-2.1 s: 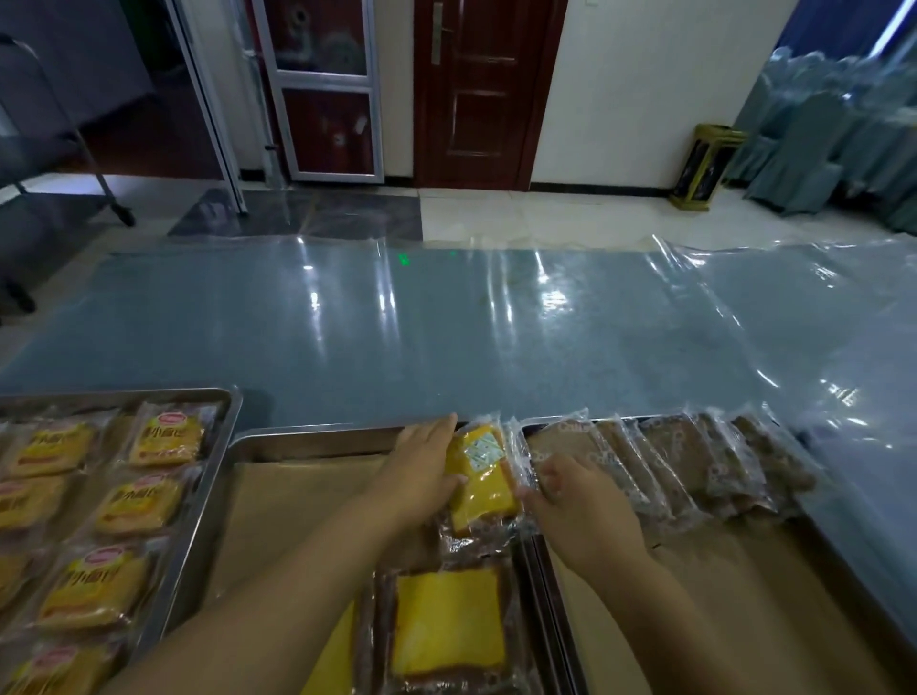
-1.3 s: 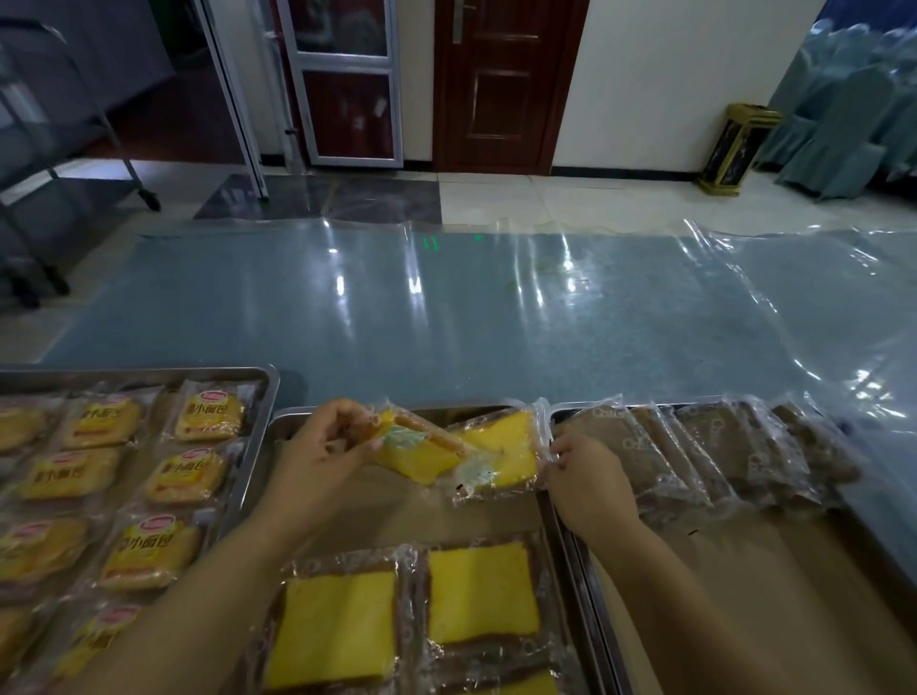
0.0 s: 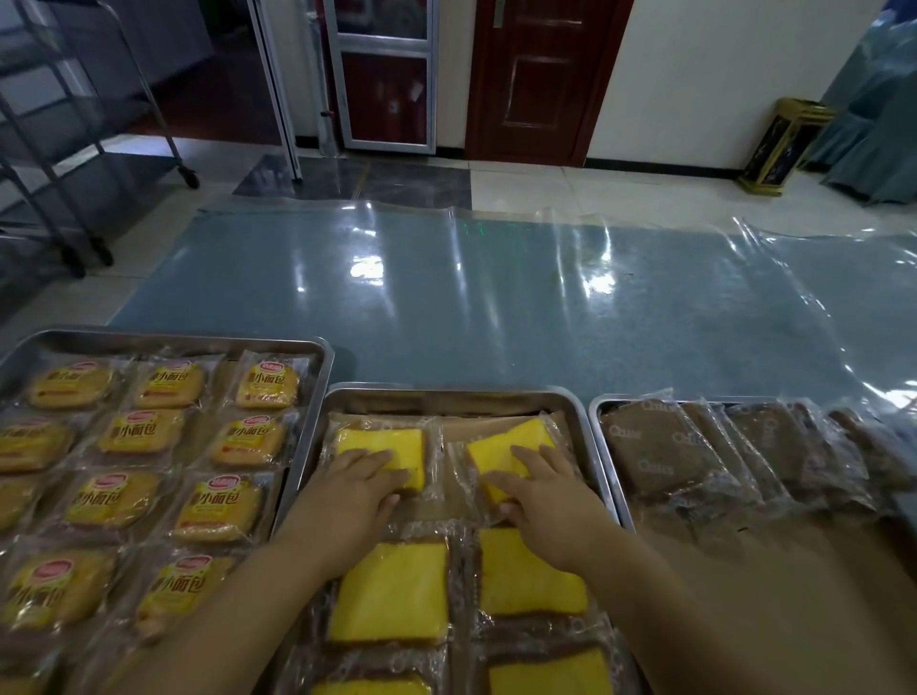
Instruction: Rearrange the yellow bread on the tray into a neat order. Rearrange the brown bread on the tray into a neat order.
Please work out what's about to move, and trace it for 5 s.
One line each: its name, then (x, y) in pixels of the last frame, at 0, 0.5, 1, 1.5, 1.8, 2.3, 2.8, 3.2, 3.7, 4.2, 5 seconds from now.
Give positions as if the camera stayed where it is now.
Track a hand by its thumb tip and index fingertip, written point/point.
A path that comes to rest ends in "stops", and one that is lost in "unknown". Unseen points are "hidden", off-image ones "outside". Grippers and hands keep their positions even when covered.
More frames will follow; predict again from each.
wrapped yellow bread slice: (513, 456) (520, 437) stops
wrapped yellow bread slice: (391, 590) (391, 590) (391, 590) (380, 562) (376, 552) (369, 560) stops
wrapped yellow bread slice: (530, 572) (530, 572) (530, 572) (526, 550) (528, 546) (536, 548) stops
wrapped yellow bread slice with dark spot: (372, 686) (372, 686) (372, 686) (372, 686) (372, 686) outside (362, 687) outside stops
wrapped yellow bread slice: (550, 676) (550, 676) (550, 676) (550, 676) (550, 676) (542, 692) (542, 680) outside stops
left hand: (399, 487)/(412, 460) (413, 479)/(422, 451) (407, 527)/(417, 503) (406, 589)/(418, 548) (396, 579)/(408, 536) outside/(404, 662) outside/(398, 648) outside outside outside (716, 561)/(698, 522)
right hand: (500, 499)/(483, 467) (496, 464)/(488, 431) (531, 539)/(526, 514) (530, 584)/(519, 554) (531, 562)/(516, 528) outside/(534, 655) outside/(526, 650) outside outside outside (803, 517)/(791, 491)

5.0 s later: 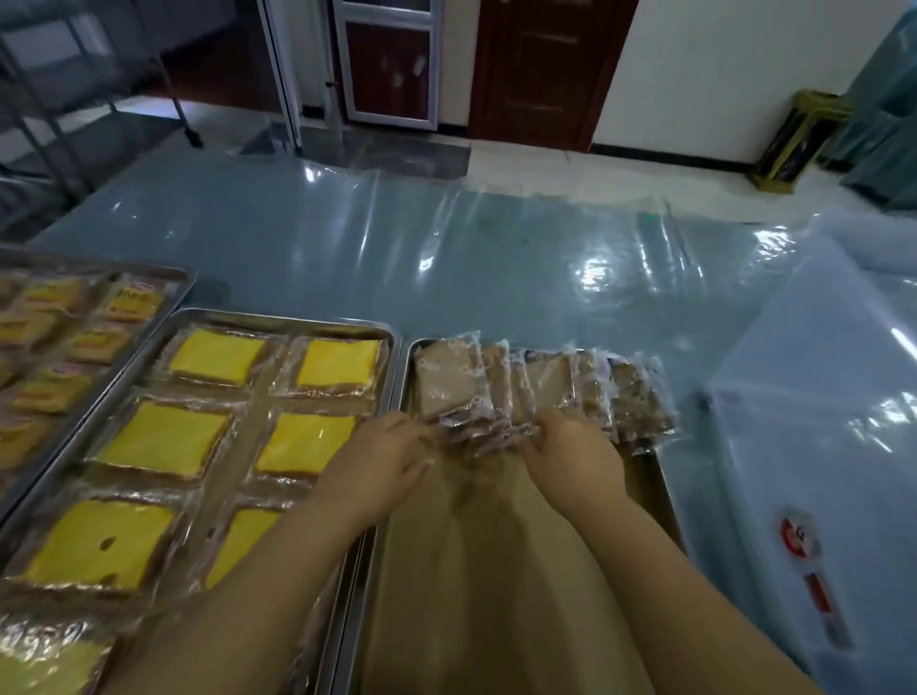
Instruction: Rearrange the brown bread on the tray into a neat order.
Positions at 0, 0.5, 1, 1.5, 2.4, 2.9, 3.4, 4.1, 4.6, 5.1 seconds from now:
wrapped brown bread slice: (450, 377) (451, 383) (459, 487) (457, 578) (420, 671) outside stops
wrapped brown bread slice: (496, 387) (496, 388) (546, 420) (590, 594) outside outside stops
wrapped brown bread slice: (520, 390) (520, 390) (520, 390) (520, 390) (520, 390) (520, 390) (492, 393) (483, 504) (443, 518) (430, 534)
wrapped brown bread slice: (552, 383) (552, 383) (552, 383) (552, 383) (552, 383) (552, 383) (547, 384) (550, 426) (594, 537) (581, 542)
left hand: (432, 459)/(434, 430) (462, 429)/(456, 376) (476, 555)/(467, 500) (470, 640)/(468, 606) outside (481, 662)/(475, 614) (510, 459)/(509, 403) (520, 560)/(512, 524) (503, 591)/(491, 535) (477, 614)/(480, 566)
right hand: (520, 432)/(528, 415) (511, 411)/(506, 409) (593, 447)/(580, 442) (687, 659)/(668, 680) outside (615, 625)/(608, 582) (566, 402)/(576, 382) (610, 438)/(613, 438) (671, 566)/(682, 556) (615, 607)/(596, 561)

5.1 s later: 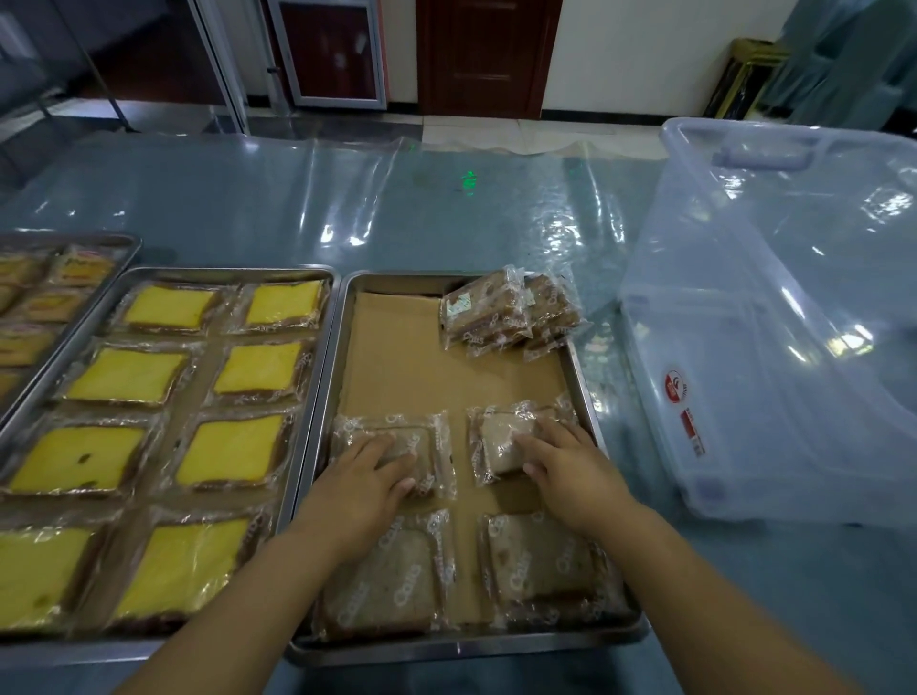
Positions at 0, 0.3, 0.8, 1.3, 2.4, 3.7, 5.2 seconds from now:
wrapped brown bread slice: (521, 440) (525, 463) stops
wrapped brown bread slice: (480, 304) (480, 304) (480, 304) (483, 298) (407, 352) (403, 364) (403, 364)
wrapped brown bread slice: (502, 328) (502, 328) (502, 328) (500, 325) (515, 378) (515, 404) (515, 404)
wrapped brown bread slice: (547, 301) (547, 301) (547, 301) (547, 301) (547, 301) (525, 301) (405, 323)
wrapped brown bread slice: (559, 325) (559, 325) (559, 325) (559, 325) (559, 325) (551, 326) (505, 334)
left hand: (410, 472)/(414, 443) (408, 486)/(412, 463) (457, 379)/(464, 349) (466, 341)/(469, 305) (390, 342)/(395, 322) (516, 329)/(519, 311) (431, 338)/(435, 324)
right hand: (529, 460)/(514, 430) (528, 477)/(522, 461) (532, 352)/(536, 351) (514, 325)/(522, 332) (574, 356)/(545, 343) (578, 315)/(589, 312) (508, 340)/(492, 332)

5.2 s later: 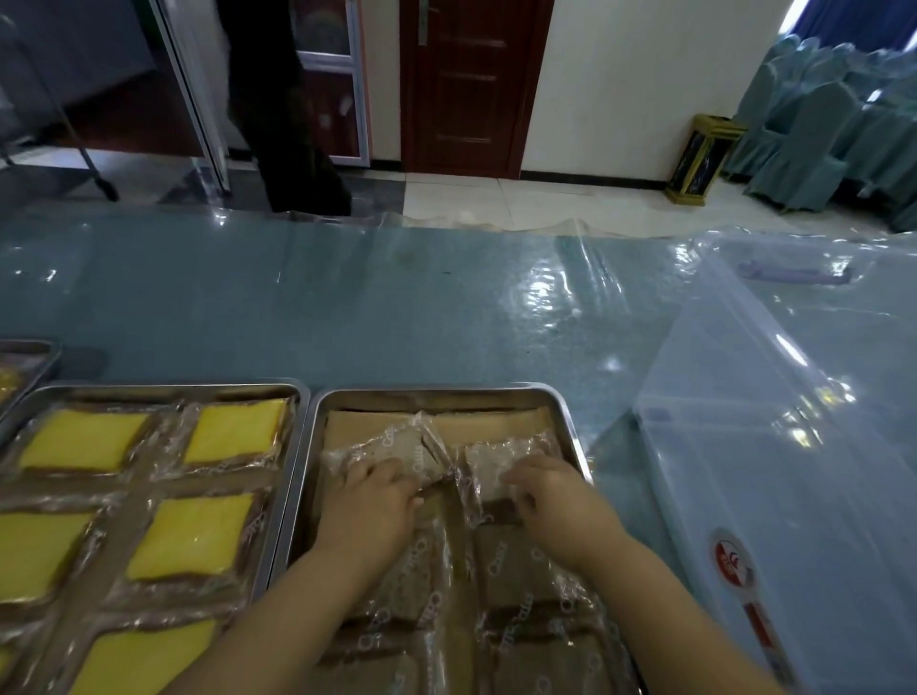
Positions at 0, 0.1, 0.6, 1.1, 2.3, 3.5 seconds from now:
wrapped brown bread slice: (393, 576) (393, 576) (393, 576) (393, 576) (377, 567) (372, 587)
wrapped brown bread slice: (527, 567) (527, 567) (527, 567) (527, 567) (526, 542) (538, 574)
wrapped brown bread slice: (387, 461) (387, 462) (378, 442) (379, 439) (379, 448) (379, 448)
wrapped brown bread slice: (510, 470) (510, 470) (511, 438) (504, 433) (508, 440) (508, 440)
left hand: (421, 488)/(425, 462) (420, 498)/(420, 468) (411, 476)/(411, 455) (408, 491)/(401, 453) (395, 602)/(396, 563) outside
right hand: (518, 492)/(496, 476) (499, 512)/(483, 491) (487, 479)/(484, 448) (496, 485)/(489, 447) (527, 588)/(517, 555) outside

